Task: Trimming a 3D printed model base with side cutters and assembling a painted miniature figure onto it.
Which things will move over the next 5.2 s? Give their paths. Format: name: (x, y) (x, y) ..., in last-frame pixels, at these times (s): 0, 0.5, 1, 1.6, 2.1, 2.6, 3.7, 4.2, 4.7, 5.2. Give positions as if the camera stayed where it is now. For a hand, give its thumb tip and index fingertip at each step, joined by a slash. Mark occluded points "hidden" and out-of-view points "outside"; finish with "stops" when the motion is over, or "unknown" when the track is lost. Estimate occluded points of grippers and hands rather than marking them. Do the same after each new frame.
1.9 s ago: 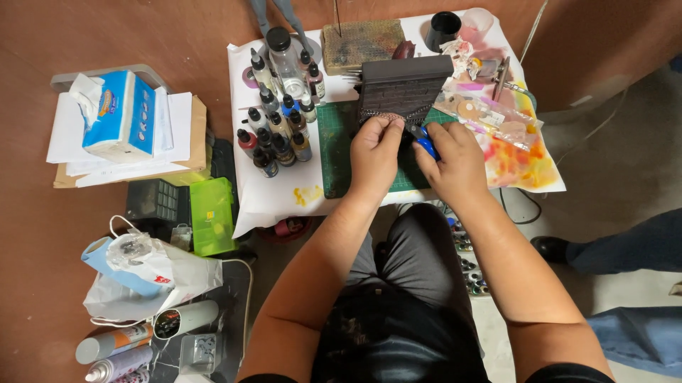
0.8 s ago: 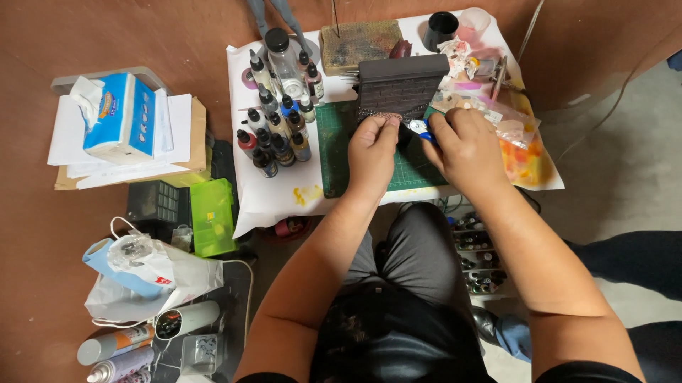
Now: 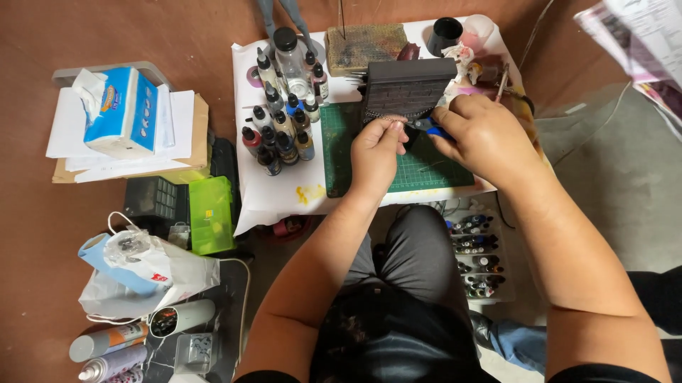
dark red chained figure statue with black wall base: (405, 93) (407, 92) (409, 93) (409, 93) (410, 96) (411, 93) (401, 98) (413, 103) (411, 94) (408, 92)
blue-handled side cutters: (434, 128) (435, 132) (439, 134) (434, 145) (432, 145) (429, 145) (469, 149) stops
left hand: (395, 123)/(405, 125) (400, 125)/(409, 123) (389, 134)/(394, 127) (375, 128)/(380, 123) (400, 132)/(404, 127) (399, 130)/(406, 131) (392, 141)/(393, 139) (402, 148)/(403, 144) (399, 140)/(398, 140) (375, 139)/(379, 139)
right hand: (434, 134)/(437, 115) (435, 138)/(442, 119) (435, 139)/(443, 120) (427, 149)/(435, 130) (429, 149)/(434, 130) (427, 150)/(433, 132) (439, 124)/(449, 101) (430, 128)/(441, 108) (426, 125)/(435, 108) (423, 119)/(431, 104)

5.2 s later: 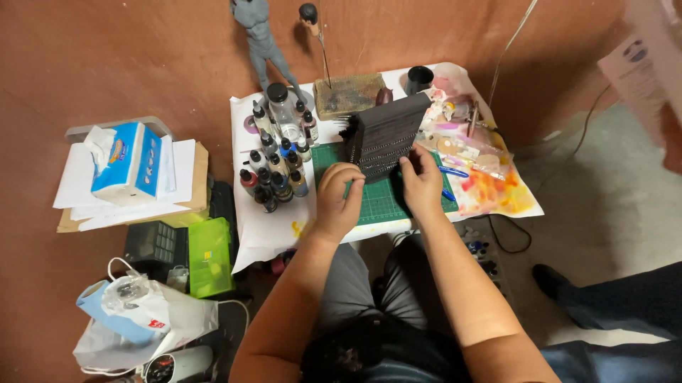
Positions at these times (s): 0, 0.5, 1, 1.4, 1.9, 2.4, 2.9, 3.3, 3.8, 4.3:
blue-handled side cutters: (447, 180) (447, 180) (447, 180) (447, 180) (430, 173) (444, 170) (408, 192) (401, 189) stops
left hand: (359, 178)/(363, 178) (372, 173)/(375, 175) (377, 176)/(380, 174) stops
right hand: (404, 158)/(410, 144) (397, 176)/(399, 174) (383, 179)/(385, 175) (392, 178)/(392, 172) (426, 183)/(438, 166) (437, 173)/(441, 163) (403, 196)/(406, 170) (397, 195)/(402, 170) stops

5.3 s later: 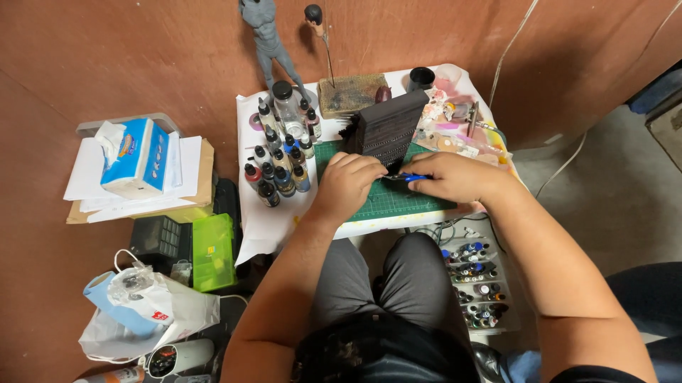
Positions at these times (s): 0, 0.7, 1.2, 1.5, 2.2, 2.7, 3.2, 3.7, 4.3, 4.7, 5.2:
blue-handled side cutters: (413, 178) (403, 175) (398, 174) (399, 173) (403, 175) (411, 176) (409, 173) (406, 174) (393, 172) (421, 171) (442, 170)
left hand: (381, 170)/(384, 172) (379, 173)/(381, 174) (376, 170)/(383, 172) (375, 168)/(382, 171) (375, 167)/(380, 169) (376, 168)/(384, 168) (374, 169)/(381, 169) (377, 173)/(382, 172) (378, 170)/(377, 174) (381, 172)/(378, 175) (368, 177)/(371, 179)
right hand: (411, 185)/(400, 178) (409, 183)/(407, 169) (410, 186)/(404, 164) (407, 185)/(402, 162) (409, 184)/(406, 166) (410, 184)/(402, 172) (409, 183)/(401, 173) (408, 185)/(400, 172) (412, 182)/(409, 169) (410, 185)/(410, 178) (446, 184)/(453, 170)

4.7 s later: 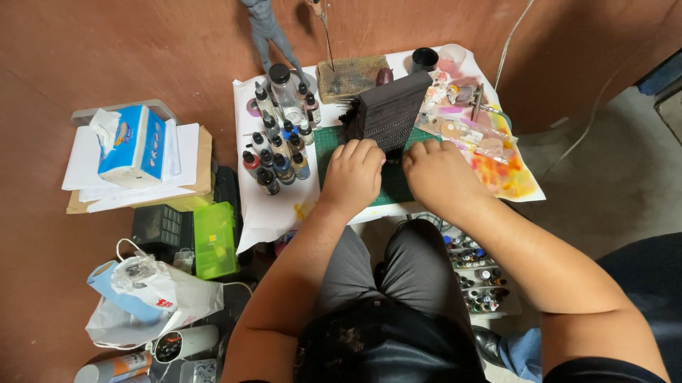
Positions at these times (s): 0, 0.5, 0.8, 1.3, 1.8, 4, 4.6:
dark red chained figure statue with black wall base: (389, 113) (389, 114) (390, 115) (388, 117) (387, 117) (379, 131) (383, 131)
blue-handled side cutters: (426, 158) (445, 157) (441, 157) (432, 185) stops
left hand: (382, 159)/(379, 163) (369, 165)/(372, 166) stops
right hand: (412, 172)/(412, 164) (449, 170)/(456, 156) (446, 167)/(451, 148) (430, 162)/(429, 158) (380, 169)/(369, 165) (444, 166)/(437, 157) (455, 159)/(448, 152)

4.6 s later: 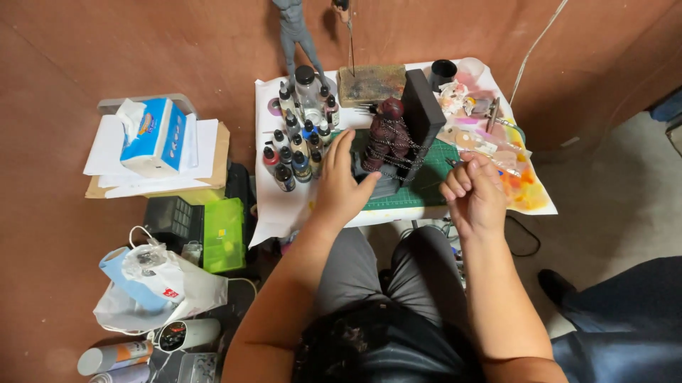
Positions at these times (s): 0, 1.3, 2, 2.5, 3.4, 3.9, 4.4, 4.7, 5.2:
left hand: (376, 177)/(352, 134) (396, 174)/(366, 143) (397, 174)/(368, 146) (396, 174)/(368, 146) (396, 174)/(367, 147) (395, 175)/(367, 147) (395, 175)/(367, 147) (396, 177)/(367, 148) (372, 169)/(373, 151)
right hand: (473, 163)/(466, 156) (495, 132)/(484, 134) (416, 148)/(418, 146) (414, 147)/(416, 149) (431, 138)/(431, 141) (420, 142)/(423, 141) (422, 134)/(429, 136) (424, 133)/(430, 135) (431, 127)/(436, 127)

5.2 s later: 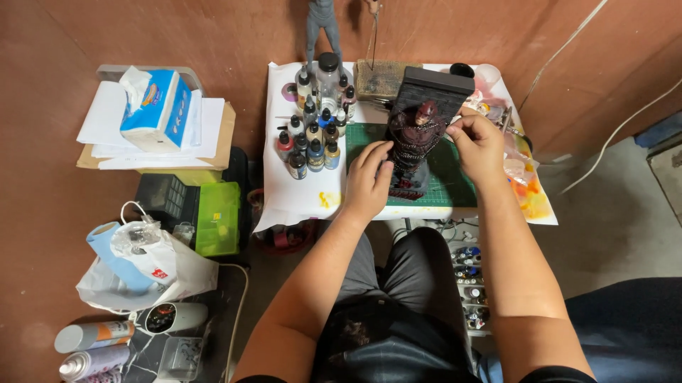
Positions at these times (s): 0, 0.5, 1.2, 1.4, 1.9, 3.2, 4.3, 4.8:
left hand: (391, 163)/(392, 144) (383, 161)/(392, 138) (391, 136)/(394, 133) (392, 135)/(394, 132) (429, 157)/(397, 119) (448, 120)/(444, 125) (438, 161)/(440, 153) (441, 141)/(440, 133)

